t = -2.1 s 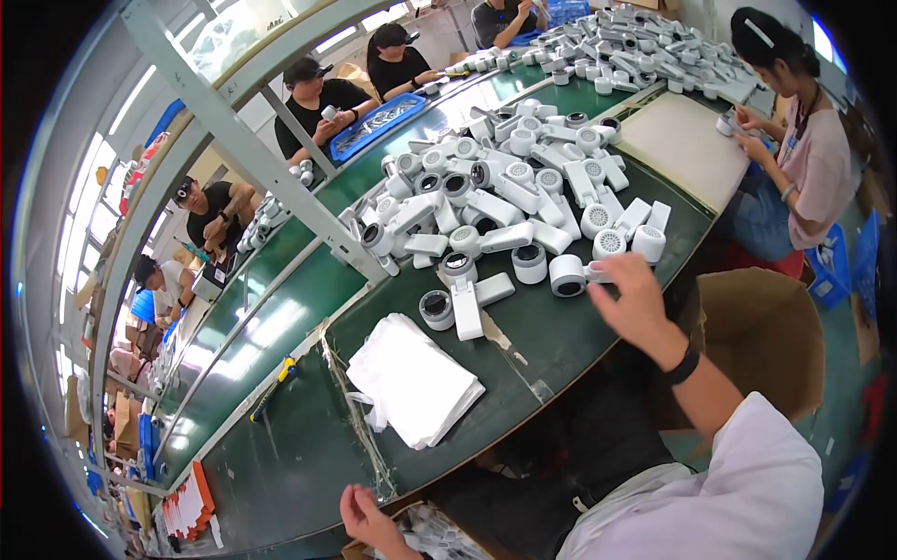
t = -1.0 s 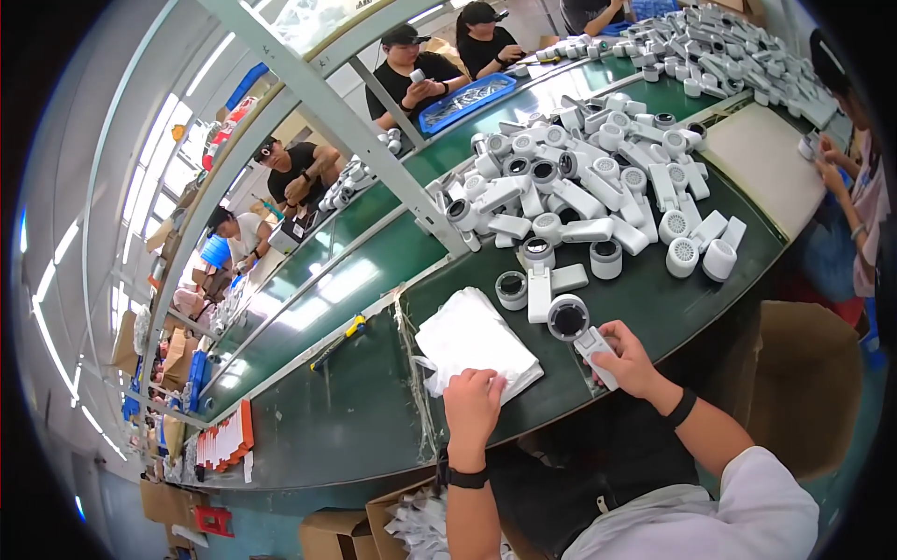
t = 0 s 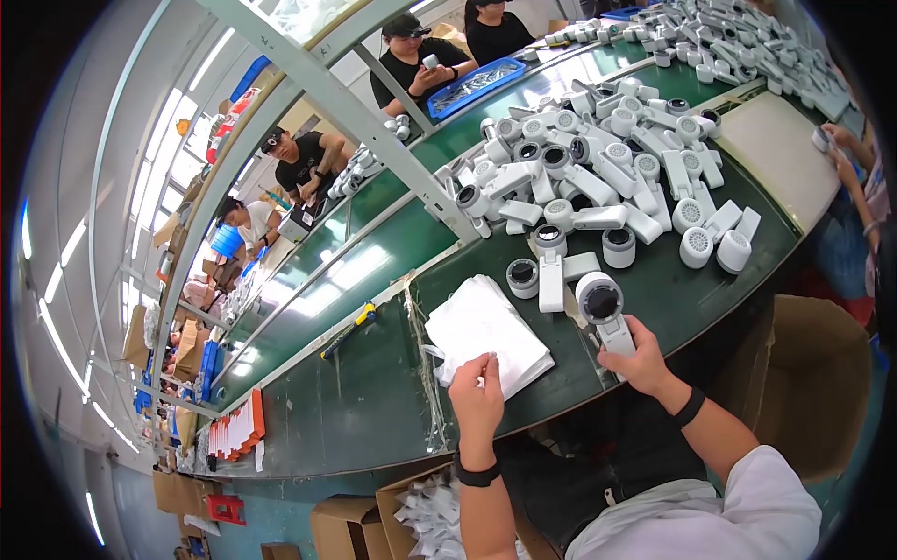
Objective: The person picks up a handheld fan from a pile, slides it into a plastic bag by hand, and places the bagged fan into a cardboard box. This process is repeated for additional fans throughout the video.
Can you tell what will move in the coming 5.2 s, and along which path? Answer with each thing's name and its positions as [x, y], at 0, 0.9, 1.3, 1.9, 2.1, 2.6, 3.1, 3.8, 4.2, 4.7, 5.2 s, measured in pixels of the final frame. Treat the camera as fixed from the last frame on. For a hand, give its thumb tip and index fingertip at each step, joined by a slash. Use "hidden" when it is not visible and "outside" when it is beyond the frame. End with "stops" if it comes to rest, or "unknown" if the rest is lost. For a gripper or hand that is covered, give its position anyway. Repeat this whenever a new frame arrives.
white handheld fan: [607, 314] [595, 341] [576, 385] [552, 350] [555, 344] [536, 360] [474, 390] [474, 393] [483, 395] [478, 401] [475, 397]
clear plastic bag: [489, 343] [503, 355] [513, 354] [536, 335] [550, 343] [536, 360] [474, 387] [478, 393] [491, 395] [488, 400] [490, 393]
left hand: [494, 362]/[489, 356] [503, 368]/[505, 367] [523, 372]/[524, 367] [577, 395]/[573, 387] [585, 405]/[582, 399] [546, 391]/[540, 368] [511, 416]/[506, 384] [490, 430]/[503, 400] [493, 435]/[514, 400] [498, 435]/[507, 400] [517, 427]/[510, 396]
right hand: [603, 353]/[608, 324] [595, 383]/[594, 350] [597, 398]/[572, 351] [569, 368]/[572, 331] [573, 355]/[574, 324] [563, 368]/[557, 347] [553, 386]/[555, 355] [556, 414]/[560, 392] [538, 399]/[530, 387] [563, 404]/[559, 393] [556, 389]/[549, 380]

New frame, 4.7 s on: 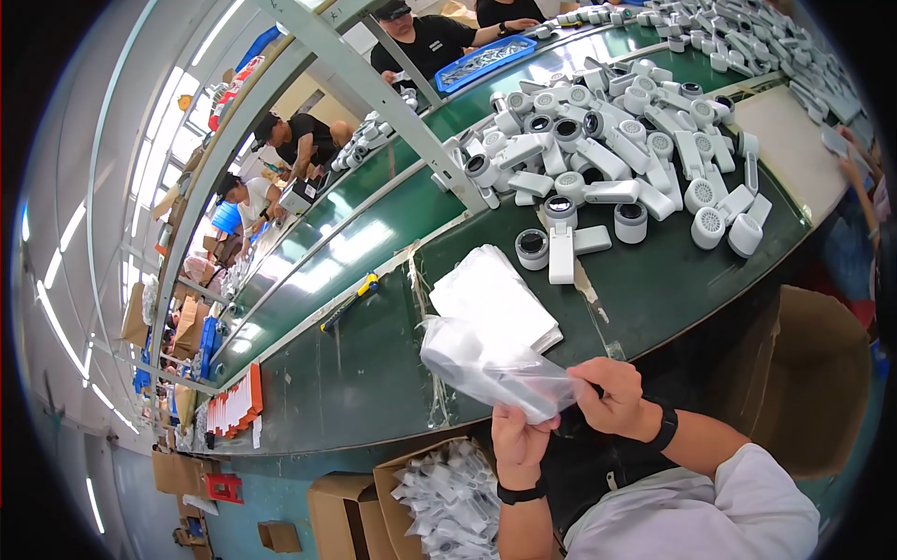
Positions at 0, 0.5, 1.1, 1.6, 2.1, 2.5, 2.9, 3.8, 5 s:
white handheld fan: [485, 374] [482, 369] [411, 456] [456, 538] outside outside hidden hidden hidden
clear plastic bag: [496, 372] [498, 365] [414, 450] [455, 536] outside outside hidden hidden hidden
white handheld fan: [748, 228] [748, 228] [748, 228] [748, 228] [748, 228] [748, 228] [748, 228] [748, 228] [642, 274]
left hand: [505, 409]/[515, 374] [525, 402]/[518, 370] [422, 479]/[422, 458] [450, 547]/[459, 543] outside outside [398, 505]/[392, 501] [433, 379]/[436, 375] [457, 365]/[454, 358]
right hand: [574, 379]/[570, 367] [567, 364]/[560, 354] [593, 340]/[586, 340] [600, 331]/[598, 329] [604, 333]/[603, 331] [602, 336]/[601, 332] [588, 343]/[590, 343] [774, 233]/[761, 207] [650, 323]/[641, 289]

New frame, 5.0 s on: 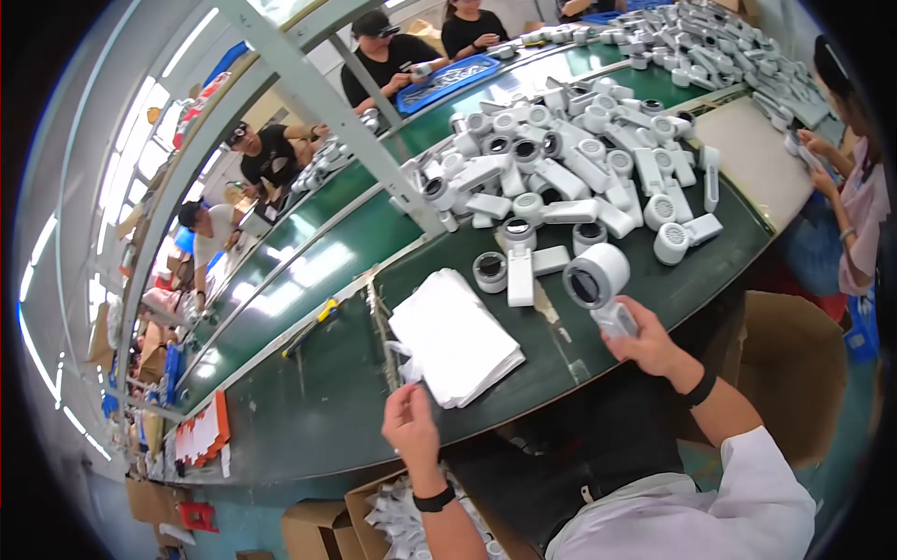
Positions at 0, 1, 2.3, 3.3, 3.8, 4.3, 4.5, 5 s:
white handheld fan: [603, 291] [562, 308] hidden [557, 308] [553, 313] [476, 297] [461, 303] [499, 348]
clear plastic bag: hidden hidden [457, 342] [459, 346] [449, 352] [424, 356] [370, 365] [440, 398]
left hand: [420, 391]/[416, 383] [476, 376]/[464, 366] [448, 371]/[445, 367] [422, 359]/[419, 354] [401, 347]/[402, 341] [371, 340]/[372, 335] [311, 401]/[309, 390] [450, 408]/[447, 398]
right hand: [614, 339]/[603, 306] [563, 347]/[562, 326] unknown

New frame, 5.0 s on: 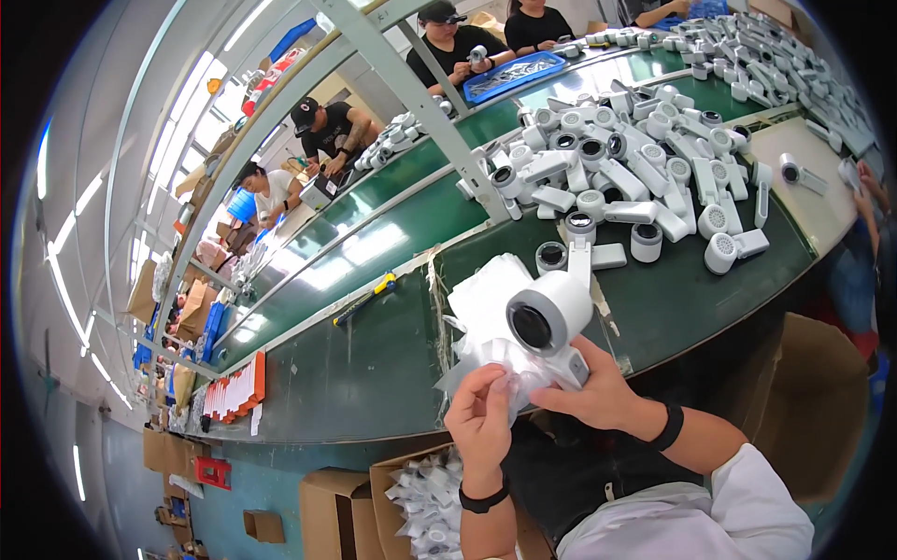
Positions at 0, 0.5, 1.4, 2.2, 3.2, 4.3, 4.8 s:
white handheld fan: [554, 330] [543, 304] [537, 304] [571, 404] [563, 401] [558, 381] [545, 355]
clear plastic bag: [493, 371] [501, 375] [498, 351] [531, 349] [542, 343] [542, 357] [530, 353]
left hand: [502, 381]/[500, 372] [457, 380]/[461, 373] [456, 354]/[464, 348] [489, 339]/[505, 344] [512, 356]/[525, 349] [528, 369]/[538, 359] [542, 366]/[515, 345]
right hand: [541, 393]/[540, 354] [532, 360]/[535, 335] [530, 355]/[536, 330] [610, 424]/[577, 378] [597, 412]/[556, 375] [572, 395]/[546, 344] [556, 371]/[554, 330]

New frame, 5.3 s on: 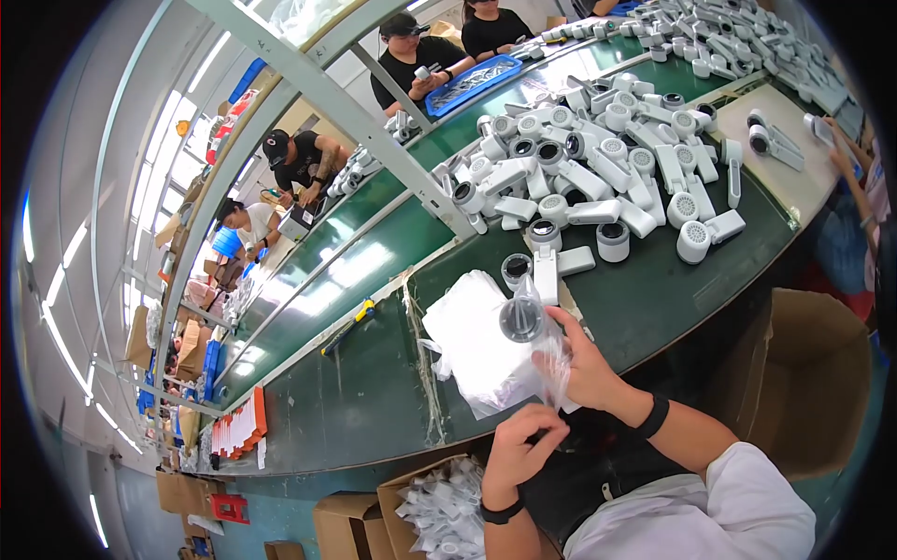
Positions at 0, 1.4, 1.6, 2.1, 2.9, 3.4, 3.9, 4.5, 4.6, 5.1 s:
white handheld fan: [537, 336] outside outside outside hidden hidden hidden hidden hidden hidden
clear plastic bag: [537, 340] outside outside outside hidden hidden hidden hidden hidden hidden
white handheld fan: [544, 260] [544, 260] [544, 260] [544, 260] [544, 260] [544, 260] [543, 259] [562, 327] [542, 329] [538, 297]
clear plastic bag: [491, 370] [491, 370] [491, 370] [491, 370] [491, 370] [491, 370] [491, 370] [490, 345] stops
left hand: [561, 427]/[558, 422] outside outside outside outside [432, 401]/[430, 398] [503, 413]/[483, 390] [505, 378]/[502, 376] [511, 373]/[504, 369] [465, 369]/[462, 366]
right hand: [537, 355]/[545, 316] [618, 315]/[614, 313] [624, 306]/[620, 305] [630, 302]/[625, 298] [593, 345]/[593, 345] [569, 295]/[590, 280] [539, 276]/[544, 270] [567, 380]/[562, 336] [537, 384]/[541, 342] [536, 339]/[544, 314]

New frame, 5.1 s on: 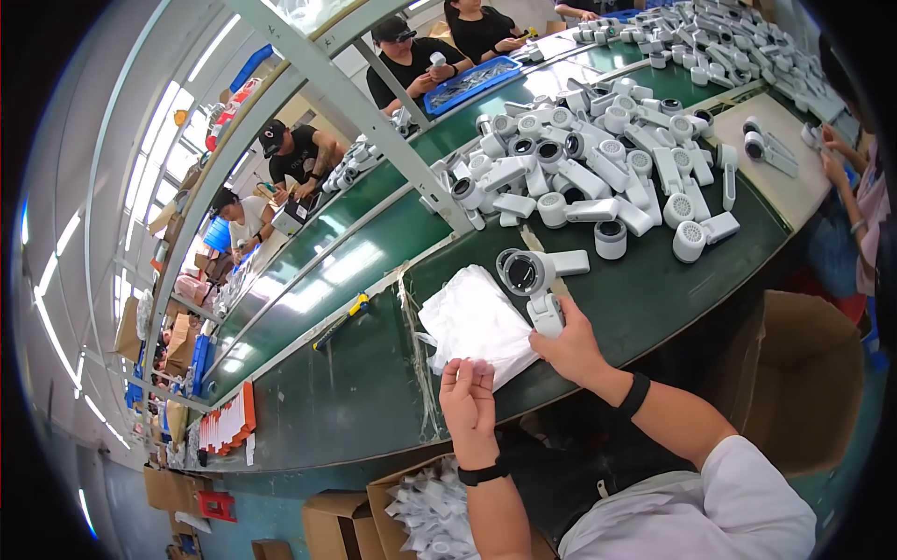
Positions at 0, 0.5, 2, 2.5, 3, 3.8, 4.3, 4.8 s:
white handheld fan: [537, 291] [563, 357] [512, 355] [437, 399] [372, 387] [378, 381] stops
clear plastic bag: [484, 337] [483, 329] [518, 364] [449, 398] [373, 386] [376, 378] stops
left hand: [463, 362]/[459, 359] [487, 348]/[489, 342] [519, 392]/[510, 365] [463, 422]/[452, 399] [387, 405]/[376, 406] [378, 401]/[372, 407] [377, 402]/[375, 406] [376, 404]/[367, 406]
right hand: [534, 333]/[543, 309] [581, 381]/[563, 350] [525, 388]/[528, 357] [528, 387]/[532, 382] [568, 354]/[572, 357] [570, 343]/[574, 351] [568, 345]/[569, 343] [556, 290]/[558, 252]

